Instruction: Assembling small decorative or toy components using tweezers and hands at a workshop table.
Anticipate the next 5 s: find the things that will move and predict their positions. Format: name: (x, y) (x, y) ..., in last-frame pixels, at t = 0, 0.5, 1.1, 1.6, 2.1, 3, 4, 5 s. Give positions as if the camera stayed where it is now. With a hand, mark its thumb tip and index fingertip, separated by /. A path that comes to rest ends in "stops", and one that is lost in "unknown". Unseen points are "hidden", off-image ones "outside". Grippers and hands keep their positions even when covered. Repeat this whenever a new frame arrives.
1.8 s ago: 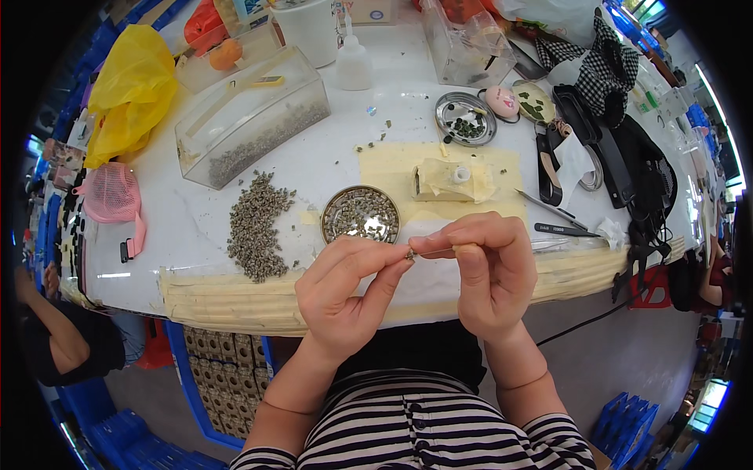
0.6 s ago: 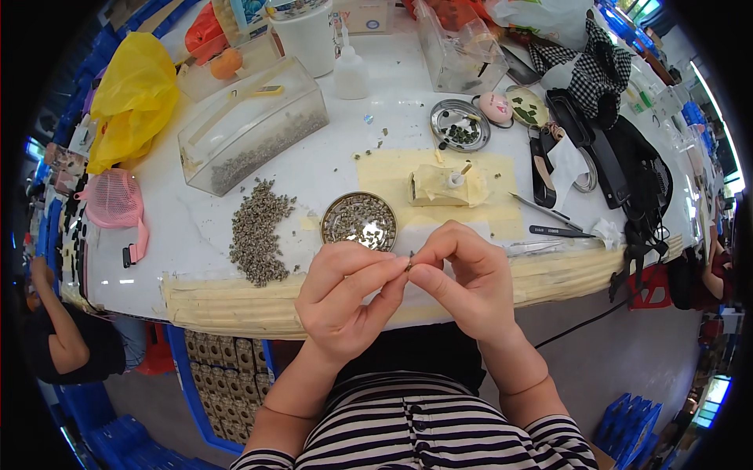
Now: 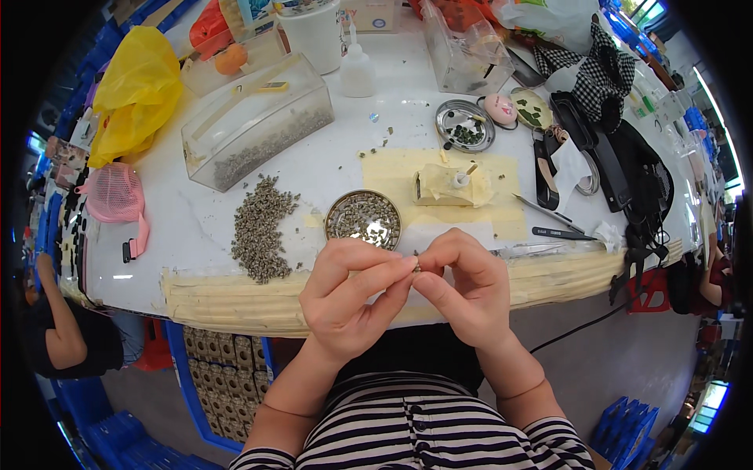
right hand: (408, 285)/(412, 260) (405, 293)/(408, 267) (407, 292)/(410, 267) (409, 290)/(416, 268) (416, 291)/(418, 268) (409, 287)/(412, 262) (413, 287)/(424, 269) (406, 284)/(418, 258)

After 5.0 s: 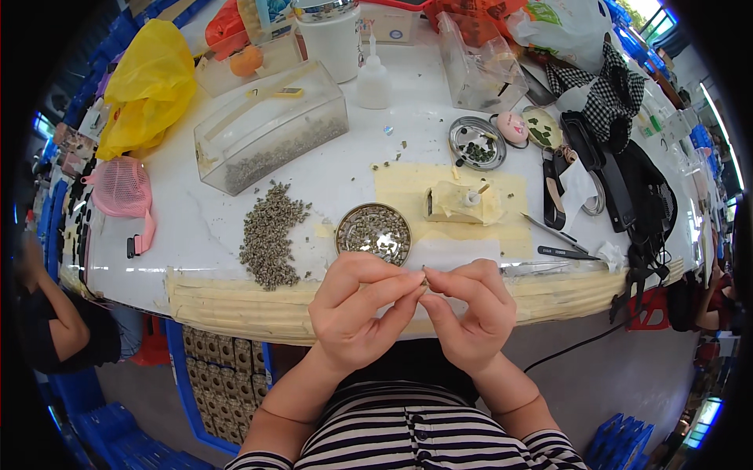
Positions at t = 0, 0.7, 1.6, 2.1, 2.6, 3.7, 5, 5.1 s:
glue needle with taped handle: (482, 190) (482, 190) (482, 190) (482, 190) (482, 190) (482, 190) (458, 271) (459, 271)
right hand: (414, 298)/(427, 274) (410, 300)/(422, 278) (410, 299)/(423, 277) (412, 300)/(427, 273) (416, 301)/(433, 277) (462, 264)/(478, 240) (476, 267)/(470, 255) (474, 267)/(468, 256)

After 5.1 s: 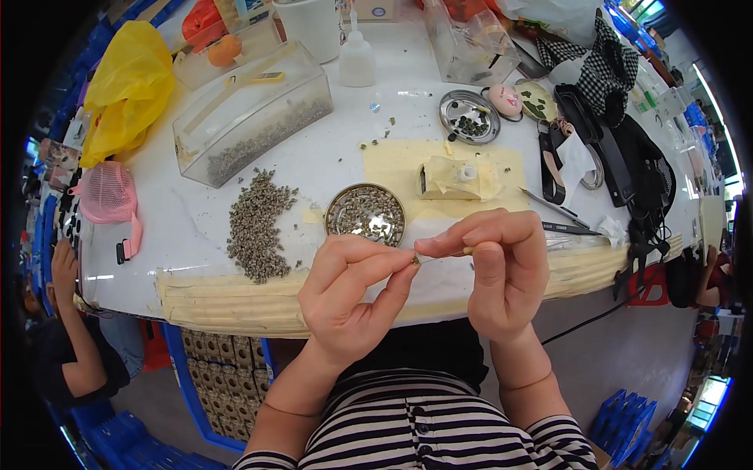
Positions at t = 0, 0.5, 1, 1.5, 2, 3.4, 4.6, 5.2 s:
glue needle with taped handle: (459, 251) (455, 252) (503, 173) (481, 169) stops
right hand: (475, 246)/(468, 234) (468, 246)/(465, 236) (509, 168)/(516, 171) (430, 260)/(430, 248) (412, 283)/(417, 254) (406, 282)/(420, 254) (411, 291)/(418, 270) (416, 287)/(418, 266)

